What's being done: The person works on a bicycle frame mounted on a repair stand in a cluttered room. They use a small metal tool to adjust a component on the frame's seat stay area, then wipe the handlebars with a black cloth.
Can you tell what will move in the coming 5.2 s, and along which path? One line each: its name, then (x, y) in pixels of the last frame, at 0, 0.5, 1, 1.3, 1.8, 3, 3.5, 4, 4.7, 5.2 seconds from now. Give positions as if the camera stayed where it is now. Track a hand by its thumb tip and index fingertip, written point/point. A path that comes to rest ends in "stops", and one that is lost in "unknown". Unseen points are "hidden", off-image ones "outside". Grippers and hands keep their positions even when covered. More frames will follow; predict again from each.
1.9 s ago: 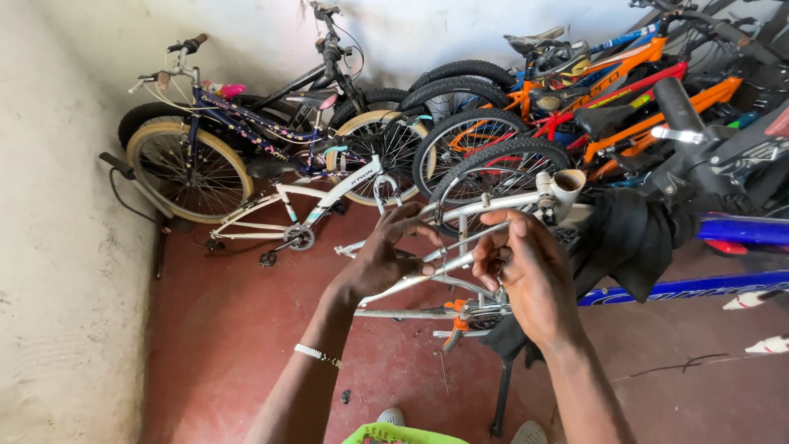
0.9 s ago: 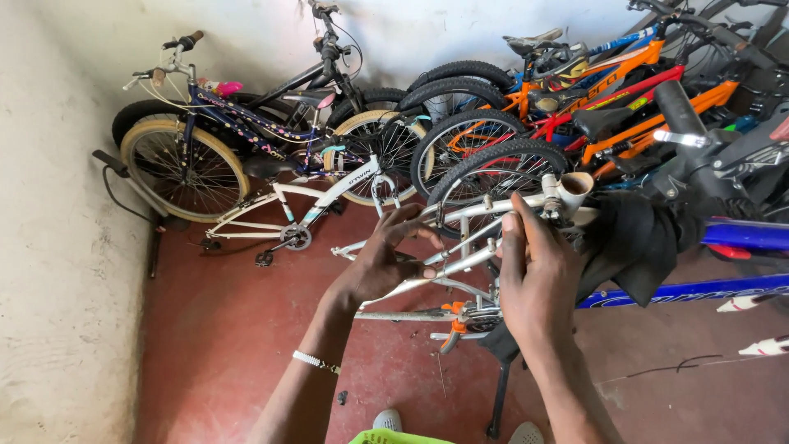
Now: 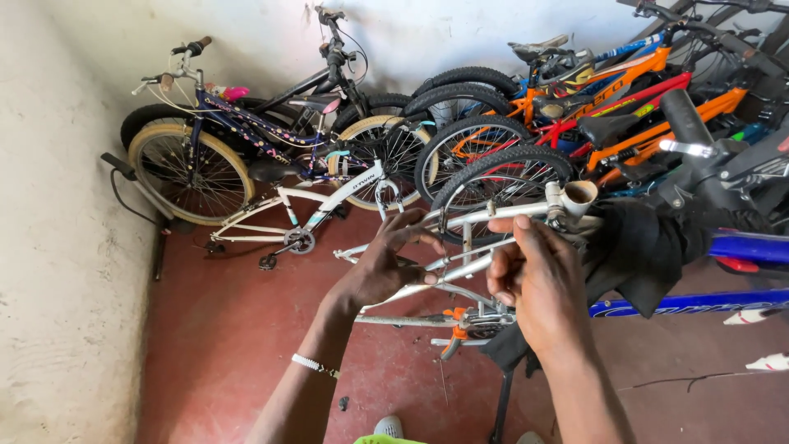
metal hex key: (481, 249) (475, 258) (480, 250) (473, 253) (482, 260) (469, 252) (476, 254) (496, 250) (459, 262) (453, 258)
left hand: (443, 285)/(444, 250) (442, 290)/(440, 257) (435, 282)/(430, 240) (443, 285)/(432, 241) (447, 278)/(442, 247) (446, 267)/(451, 256) (447, 269)/(453, 258) (450, 269)/(451, 256) (407, 233)/(418, 249) (399, 226)/(413, 255)
right hand: (519, 222)/(492, 225) (513, 240)/(496, 226) (528, 244)/(485, 231) (506, 221)/(489, 243) (532, 227)/(514, 227) (505, 242)/(505, 248) (502, 241)/(511, 257) (549, 229)/(558, 192) (478, 274)/(462, 272) (469, 267)/(470, 281)

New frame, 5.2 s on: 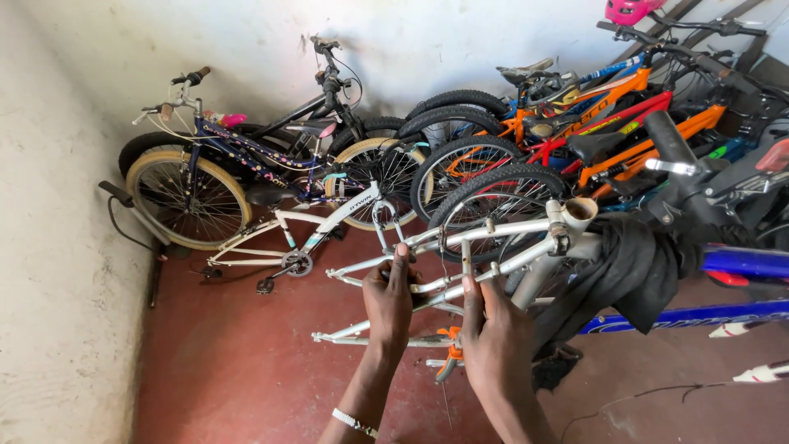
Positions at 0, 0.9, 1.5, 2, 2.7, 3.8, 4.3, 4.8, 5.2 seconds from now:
metal hex key: (454, 279) (445, 283) (443, 286) (443, 287) (442, 289) (448, 284) (457, 289) (470, 293) (481, 305)
right hand: (470, 287)/(471, 302) (464, 296)/(467, 291) (470, 302)/(463, 278) (481, 296)/(461, 282) (461, 289)/(463, 293) (456, 300)/(461, 279) (467, 297)/(455, 318) (481, 315)/(464, 303) (489, 329)/(474, 307)

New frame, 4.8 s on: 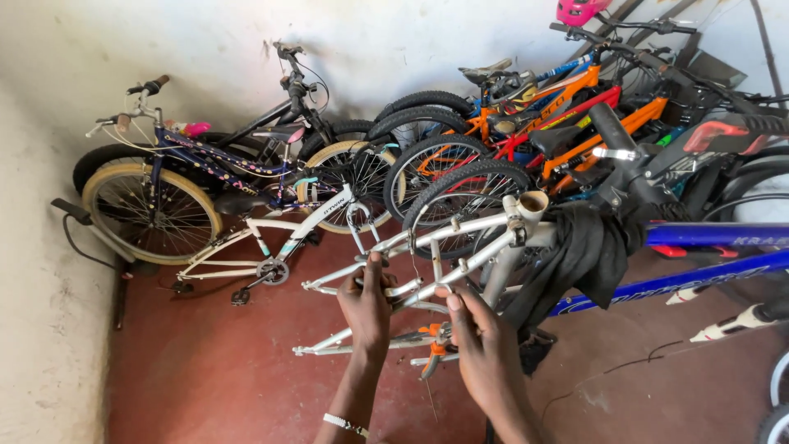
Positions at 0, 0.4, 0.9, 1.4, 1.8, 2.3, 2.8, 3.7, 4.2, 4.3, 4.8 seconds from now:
right hand: (451, 303)/(435, 294) (460, 316)/(445, 297) (473, 312)/(456, 300) (469, 311)/(453, 302) (466, 306)/(453, 302) (466, 323)/(457, 295) (464, 310)/(453, 288) (457, 314)/(451, 332) (449, 291)/(443, 301) (444, 290)/(439, 296) (447, 287)/(457, 306)

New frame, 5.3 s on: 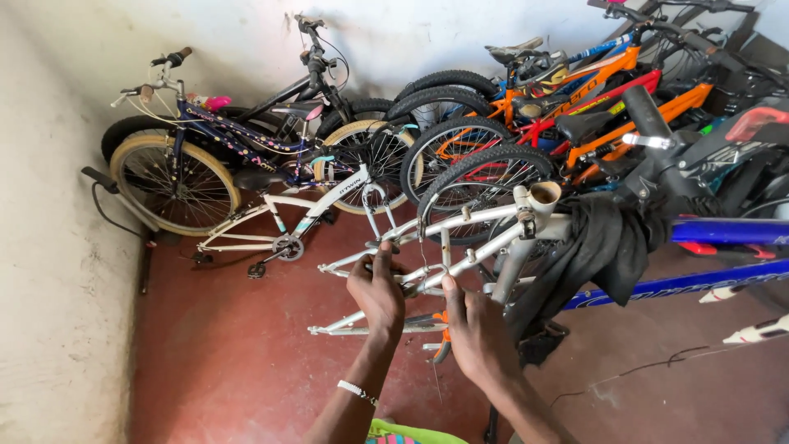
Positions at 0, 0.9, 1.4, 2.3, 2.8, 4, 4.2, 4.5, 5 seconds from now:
metal hex key: (440, 270) (764, 332) hidden hidden hidden hidden hidden hidden hidden
left hand: (383, 244)/(396, 257) (390, 225)/(381, 238) outside outside outside outside outside (778, 122)/outside outside
right hand: (449, 281)/(456, 329) (743, 337)/(717, 378) outside outside outside outside outside outside outside

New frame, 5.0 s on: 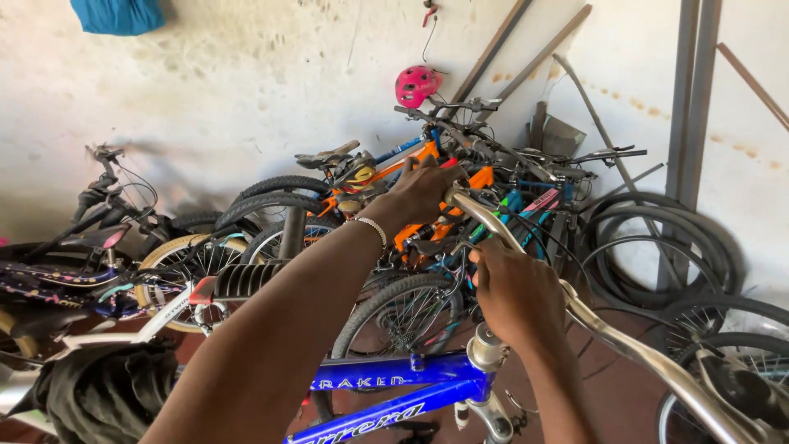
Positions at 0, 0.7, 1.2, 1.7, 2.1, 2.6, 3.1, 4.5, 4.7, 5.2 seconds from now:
metal hex key: hidden (474, 291) (229, 405) (127, 421) outside outside outside (450, 421) outside (605, 352)
black cloth: (105, 392) (105, 392) (105, 392) (105, 392) (105, 392) outside outside (254, 417) (224, 413) (224, 413)
silver handlebar: (570, 298) (534, 309) stops
brake cable with black housing: hidden hidden hidden hidden hidden hidden hidden (615, 353) (615, 353) (590, 335)
left hand: (439, 206)/(459, 181) (365, 406)/(362, 406) outside outside outside outside outside (192, 428)/(226, 390) outside/(235, 440) outside
right hand: (484, 264)/(481, 264) (458, 284)/(441, 285) (207, 407)/(201, 424) (108, 422)/(103, 442) outside outside outside (390, 423)/(421, 378) (496, 424)/(494, 425) (590, 338)/(619, 302)

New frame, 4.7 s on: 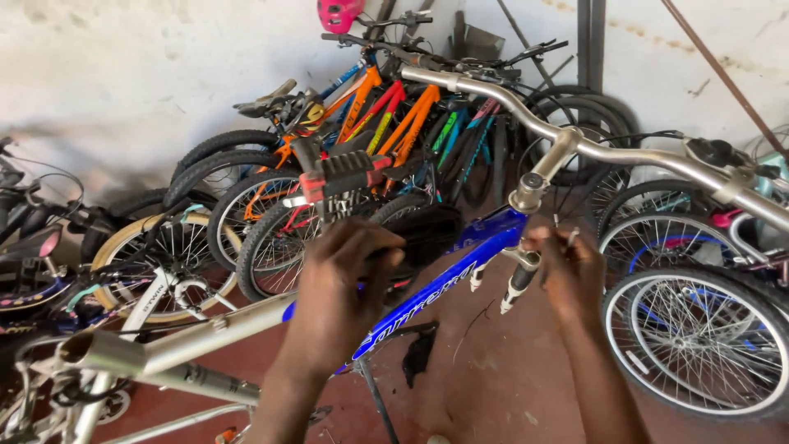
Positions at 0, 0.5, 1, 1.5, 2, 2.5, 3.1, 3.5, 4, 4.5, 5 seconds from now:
metal hex key: (570, 239) (588, 185) (608, 236) (592, 223) (618, 224) (602, 243) (583, 264) (572, 277) (566, 287) (494, 435) (525, 407)
silver handlebar: (570, 139) (570, 139) (570, 139) (524, 141) (534, 164) (541, 183) (525, 145) (550, 129) stops
brake cable with black housing: (635, 136) (579, 172) (582, 162) (575, 147) (562, 105) (543, 104) (583, 138) (566, 222) (556, 261) (468, 326) (540, 364)
left hand: (395, 257)/(398, 247) (517, 292)/(523, 287) (559, 246)/(549, 250) (461, 61)/(462, 96) (480, 74)/(499, 92) (499, 72)/(519, 100) (474, 54)/(484, 72) (487, 79)/(475, 100) (506, 363)/(493, 357) (446, 332)/(466, 325) outside
right hand: (541, 231)/(537, 236) (577, 177)/(592, 146) (603, 161)/(579, 177) (587, 147)/(566, 153) (563, 103)/(558, 140) (551, 115)/(545, 132) (639, 227)/(602, 230) (558, 262)/(535, 269) (562, 261)/(528, 260) (488, 435)/(462, 436) (534, 362)/(509, 355)

